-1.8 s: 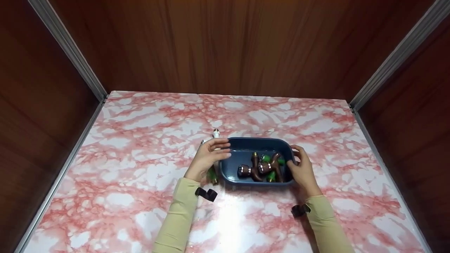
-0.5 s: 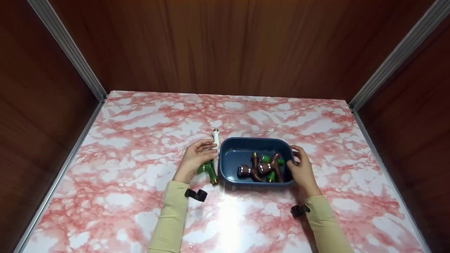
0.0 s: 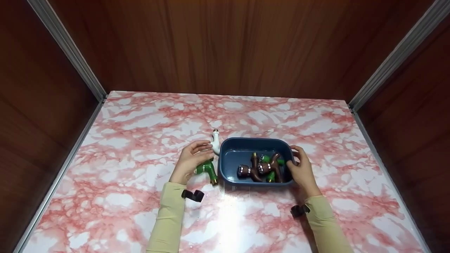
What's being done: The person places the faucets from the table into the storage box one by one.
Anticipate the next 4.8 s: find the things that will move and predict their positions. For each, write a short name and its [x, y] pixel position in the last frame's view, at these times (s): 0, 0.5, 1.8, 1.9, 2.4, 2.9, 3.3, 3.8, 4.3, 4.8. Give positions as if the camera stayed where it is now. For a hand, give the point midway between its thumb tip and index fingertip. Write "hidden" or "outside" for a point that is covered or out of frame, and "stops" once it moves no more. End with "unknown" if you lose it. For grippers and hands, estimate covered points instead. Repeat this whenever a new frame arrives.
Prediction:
left hand: [215, 146] [209, 145] [197, 147] [196, 147] [192, 147] [189, 147] [190, 148] [196, 152] [201, 159] [202, 162]

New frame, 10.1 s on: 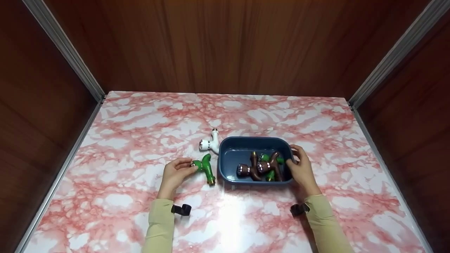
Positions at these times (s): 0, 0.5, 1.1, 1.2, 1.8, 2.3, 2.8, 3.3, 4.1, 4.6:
green faucet: [204, 167] [203, 165] [202, 162] [202, 162] [204, 159] [209, 160] [210, 157] [219, 154] [242, 154] [251, 156]
left hand: [198, 161] [197, 161] [196, 158] [196, 158] [197, 156] [202, 155] [203, 153] [211, 151] [233, 150] [244, 152]

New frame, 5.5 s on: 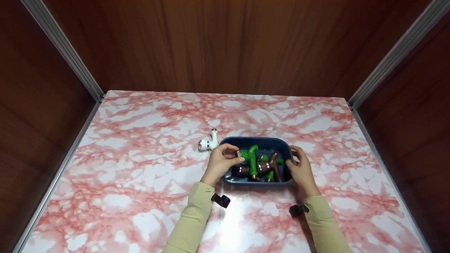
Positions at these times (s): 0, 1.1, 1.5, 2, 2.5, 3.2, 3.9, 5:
left hand: [245, 152] [246, 152] [245, 152] [242, 146] [239, 142] [237, 144] [233, 143] [220, 140]

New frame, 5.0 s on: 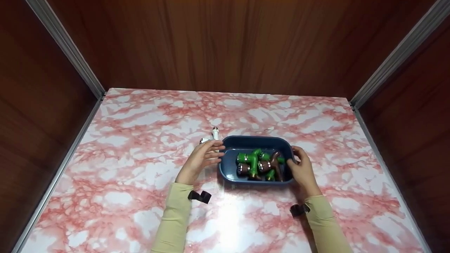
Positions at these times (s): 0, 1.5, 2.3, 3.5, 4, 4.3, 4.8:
left hand: [222, 139] [202, 136] [195, 136] [197, 132] stops

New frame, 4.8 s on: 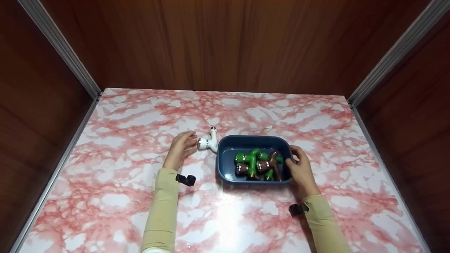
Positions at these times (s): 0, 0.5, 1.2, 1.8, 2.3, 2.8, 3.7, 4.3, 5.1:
left hand: [198, 130] [200, 131] [204, 133] [204, 137] [206, 138] [206, 138] [206, 137] [205, 137] [202, 140]

